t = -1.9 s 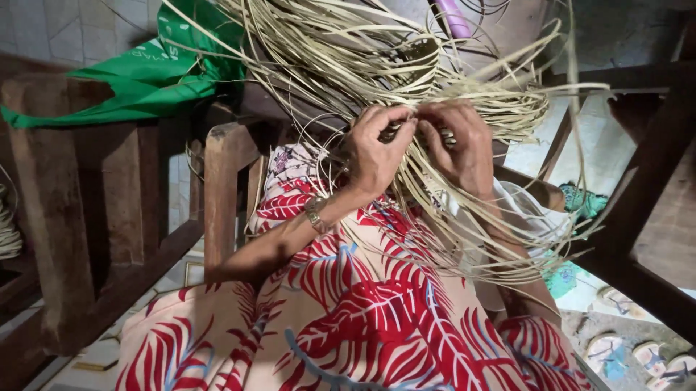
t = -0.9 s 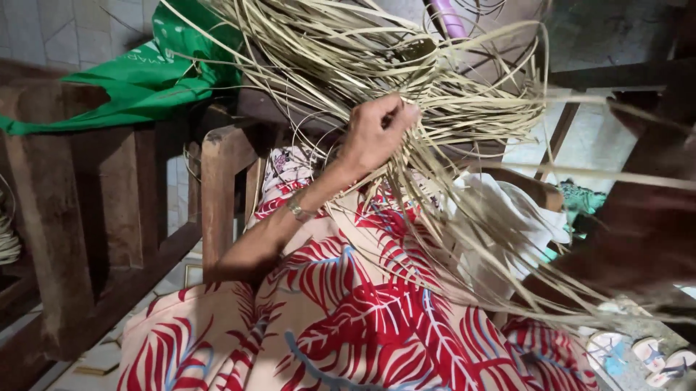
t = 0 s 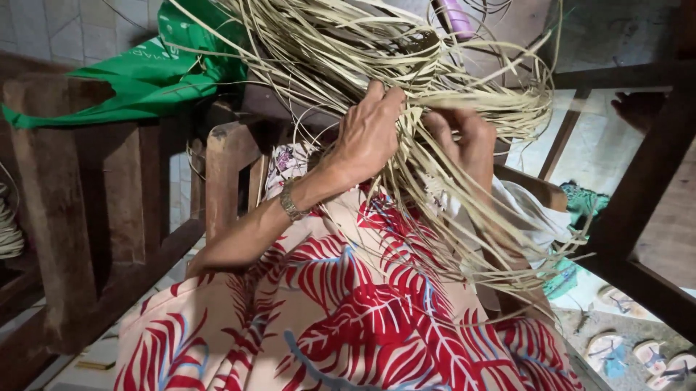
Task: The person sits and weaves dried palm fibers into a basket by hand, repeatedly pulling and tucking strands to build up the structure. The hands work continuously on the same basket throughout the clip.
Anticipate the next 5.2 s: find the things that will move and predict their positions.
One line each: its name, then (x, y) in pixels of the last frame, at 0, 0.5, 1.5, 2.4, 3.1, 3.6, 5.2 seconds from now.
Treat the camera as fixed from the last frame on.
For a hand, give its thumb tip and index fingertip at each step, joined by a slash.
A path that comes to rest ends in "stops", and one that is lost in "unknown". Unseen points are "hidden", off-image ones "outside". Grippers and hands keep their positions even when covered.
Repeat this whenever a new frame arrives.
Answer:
partly woven palm fiber basket: (409, 87) (410, 86) (408, 92) (410, 93) (412, 88) (413, 88) (418, 97)
left hand: (382, 120)/(398, 113) (403, 112)/(404, 123) (389, 126)/(394, 133) (405, 130)/(404, 131) (402, 121)/(410, 121) (404, 120)/(408, 123) (417, 121)/(410, 130)
right hand: (430, 116)/(430, 110) (434, 74)/(434, 86) (423, 131)/(425, 130) (417, 150)/(422, 152) (434, 107)/(429, 102) (431, 142)/(426, 135) (681, 176)/(658, 171)

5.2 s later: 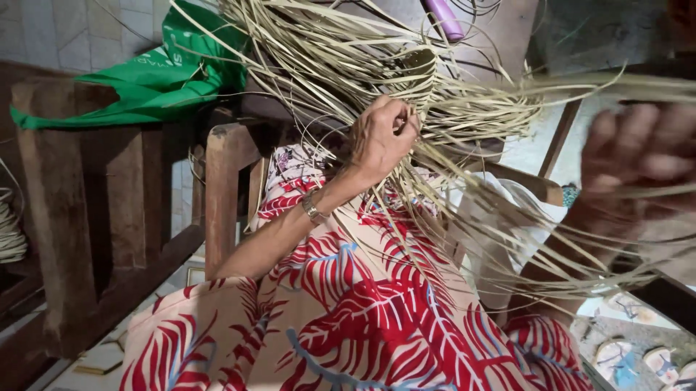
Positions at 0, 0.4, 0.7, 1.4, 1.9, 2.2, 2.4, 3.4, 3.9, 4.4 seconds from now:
partly woven palm fiber basket: (411, 95) (409, 91) (409, 86) (408, 84) (409, 80) (407, 83) (405, 81) (417, 93) (447, 97) (410, 75)
left hand: (411, 120)/(404, 129) (416, 121)/(415, 117) (408, 120)/(417, 109) (407, 112)/(404, 102) (405, 107)/(404, 107) (411, 101)/(395, 116) (412, 99)/(392, 124) (367, 161)/(396, 106) (314, 26)/(342, 16) unknown
right hand: (666, 159)/(645, 156) (422, 120)/(419, 113) (419, 112)/(416, 98) (412, 110)/(407, 94) (414, 114)/(417, 105) (594, 143)/(592, 146) (483, 155)/(471, 155) (422, 160)/(419, 153) (457, 179)/(485, 158) (391, 157)/(410, 126)

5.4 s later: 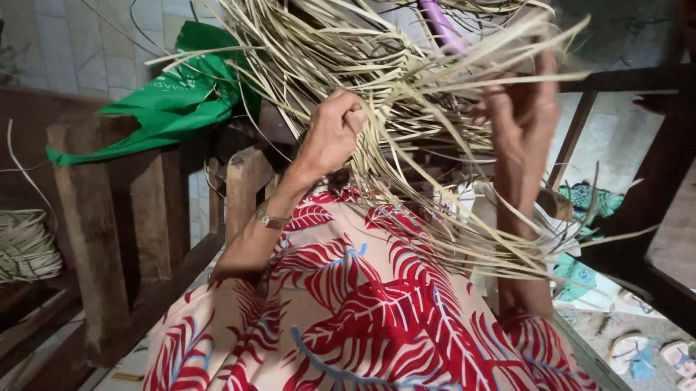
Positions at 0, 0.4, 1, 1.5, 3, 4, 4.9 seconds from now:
partly woven palm fiber basket: (381, 87) (373, 77) (375, 81) (374, 83) (393, 83) (401, 76) (401, 76)
left hand: (357, 115)/(358, 125) (348, 114)/(352, 123) (357, 117)/(370, 121) (355, 116)/(358, 117) (396, 115)/(390, 120) (395, 114)/(388, 114) (399, 109)/(398, 109)
right hand: (490, 84)/(534, 38) (440, 101)/(441, 101) (374, 117)/(371, 110) (385, 120)/(384, 116) (389, 162)/(382, 143) (354, 168)/(354, 158) (341, 161)/(344, 159)

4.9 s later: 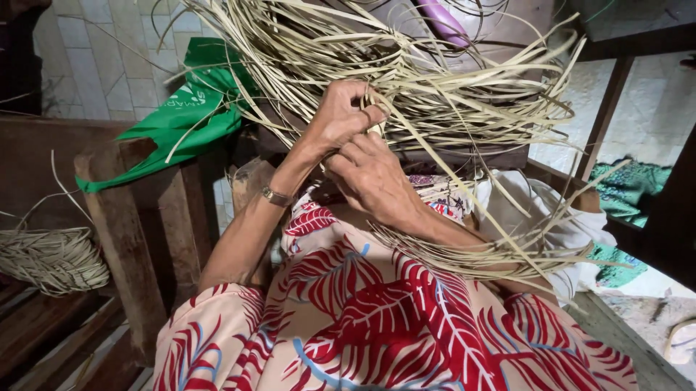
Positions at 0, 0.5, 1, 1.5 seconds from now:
left hand: (389, 114)/(389, 113) (369, 120)/(360, 120) (351, 117)/(362, 123) (348, 127)/(363, 126)
right hand: (332, 174)/(335, 172) (366, 188)/(359, 179) (396, 133)/(389, 125) (374, 127)/(363, 104)

